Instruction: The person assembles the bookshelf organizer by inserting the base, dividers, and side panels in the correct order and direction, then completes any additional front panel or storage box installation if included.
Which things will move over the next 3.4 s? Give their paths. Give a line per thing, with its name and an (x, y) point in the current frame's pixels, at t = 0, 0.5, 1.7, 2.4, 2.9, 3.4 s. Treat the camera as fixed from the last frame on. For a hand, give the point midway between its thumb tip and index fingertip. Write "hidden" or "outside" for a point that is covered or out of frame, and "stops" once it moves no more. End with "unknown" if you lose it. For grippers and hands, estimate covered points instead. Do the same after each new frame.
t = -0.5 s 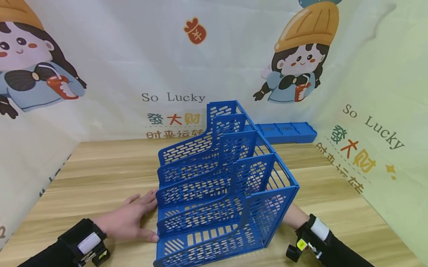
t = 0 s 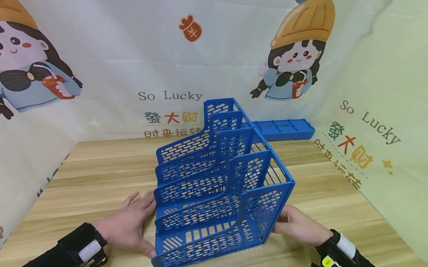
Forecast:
blue slotted file organizer: (221, 189) (218, 189) (220, 175) (195, 179) (195, 171) (194, 172)
left hand: (160, 216) (157, 212) (151, 174) (131, 140) (136, 104) (139, 107)

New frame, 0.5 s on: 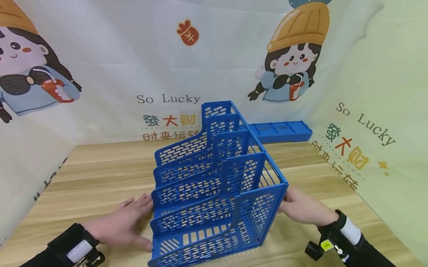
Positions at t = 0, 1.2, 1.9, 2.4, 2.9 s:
blue slotted file organizer: (216, 191) (217, 176) (192, 181) (193, 173) (192, 174)
left hand: (155, 214) (148, 175) (129, 142) (134, 107) (138, 109)

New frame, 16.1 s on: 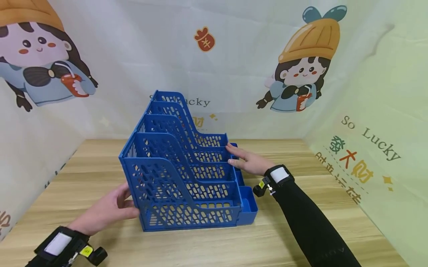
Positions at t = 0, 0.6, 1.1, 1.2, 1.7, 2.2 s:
blue slotted file organizer: (179, 169) (190, 161) (209, 154) (209, 154) (208, 139) (207, 132)
blue compartment storage tray: (242, 185) (227, 205) (211, 212) (211, 212) (209, 186) (210, 177)
right hand: (222, 152) (229, 180) (253, 176) (254, 179) (248, 165) (246, 156)

